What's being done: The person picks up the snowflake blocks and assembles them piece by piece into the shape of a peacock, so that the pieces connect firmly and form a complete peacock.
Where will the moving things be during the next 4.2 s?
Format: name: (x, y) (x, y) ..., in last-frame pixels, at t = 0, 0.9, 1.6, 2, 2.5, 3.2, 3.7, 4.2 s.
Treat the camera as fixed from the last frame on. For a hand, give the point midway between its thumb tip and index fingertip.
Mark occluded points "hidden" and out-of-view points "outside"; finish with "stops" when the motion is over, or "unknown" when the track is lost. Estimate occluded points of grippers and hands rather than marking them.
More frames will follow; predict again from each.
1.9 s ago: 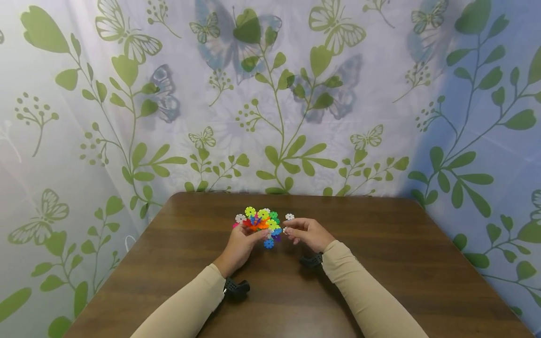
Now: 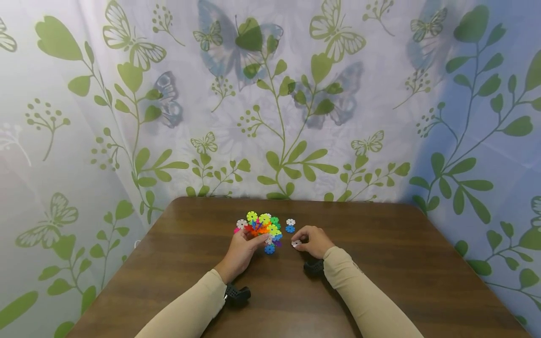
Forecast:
white snowflake block: (296, 243) (286, 232) (280, 232) (277, 233) (277, 233) (275, 233) (272, 233) (270, 232)
right hand: (298, 245) (288, 232) (283, 232) (281, 233) (280, 234) (279, 234) stops

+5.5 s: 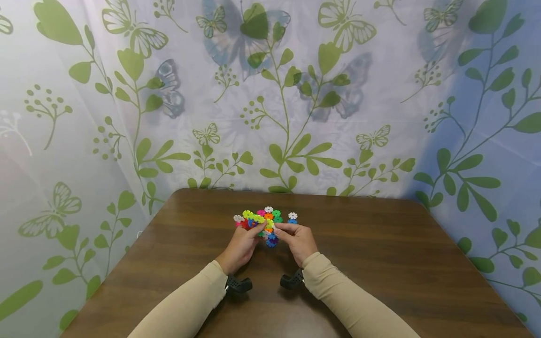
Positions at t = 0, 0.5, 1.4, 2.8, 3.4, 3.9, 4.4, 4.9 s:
blue snowflake block: (292, 222) (292, 222) hidden hidden (293, 233) (290, 227) (285, 222) (284, 225)
right hand: (278, 228) (279, 228) (281, 224) (291, 229) (298, 235) (293, 228) stops

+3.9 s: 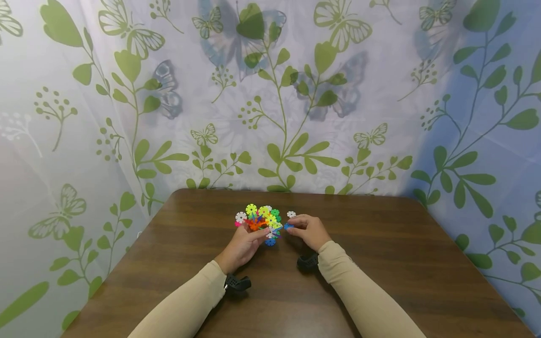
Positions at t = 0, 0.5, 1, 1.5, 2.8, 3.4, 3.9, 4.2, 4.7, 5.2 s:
blue snowflake block: (288, 226) (283, 221) (282, 224) (280, 226) (278, 232) (278, 232) hidden hidden hidden hidden
white snowflake block: (291, 214) (291, 214) (291, 214) (291, 214) (291, 214) (291, 214) (291, 214) (291, 215) (292, 227) (295, 231)

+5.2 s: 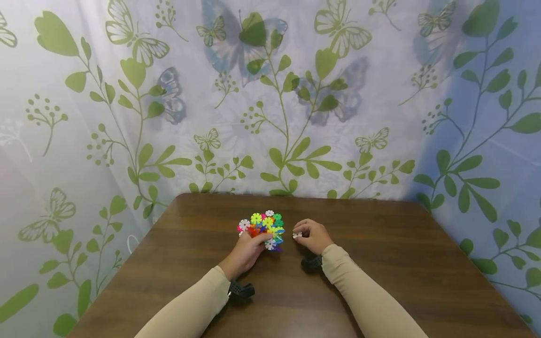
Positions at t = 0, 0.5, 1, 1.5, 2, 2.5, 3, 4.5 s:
white snowflake block: (297, 235) (292, 231) (289, 233) (286, 236) (286, 238) (285, 240) (281, 230) hidden
left hand: (275, 231) (275, 231) (277, 233) (281, 238) (283, 240) (282, 242) (278, 234) (268, 225)
right hand: (298, 236) (295, 232) (293, 233) (291, 236) (291, 237) (289, 239) (289, 227) (283, 230)

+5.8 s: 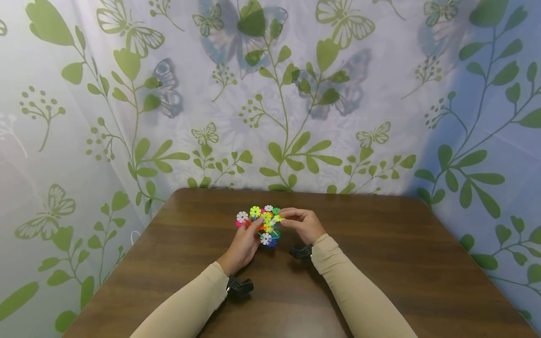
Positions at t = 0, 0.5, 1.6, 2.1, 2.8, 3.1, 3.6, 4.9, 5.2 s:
yellow snowflake block: (278, 219) (275, 222) (268, 226) (267, 223) hidden hidden hidden hidden hidden
green snowflake block: hidden hidden hidden hidden (276, 235) (276, 235) (274, 235) (276, 222) (275, 223)
right hand: (285, 219) (281, 222) (275, 227) (275, 223) (286, 221) (284, 217) (279, 234) (284, 224) (283, 225)

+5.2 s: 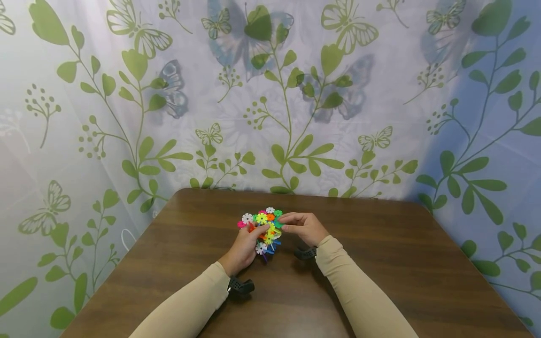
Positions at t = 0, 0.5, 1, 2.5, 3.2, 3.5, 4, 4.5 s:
blue snowflake block: (273, 244) (273, 244) (273, 244) (273, 244) (275, 247) (279, 239) (281, 221) (280, 222)
left hand: (271, 223) (270, 224) (273, 226) (260, 220) (260, 220) (261, 220) (268, 224) (270, 226)
right hand: (286, 226) (285, 227) (285, 230) (277, 250) (278, 250) (285, 239) (289, 221) (288, 222)

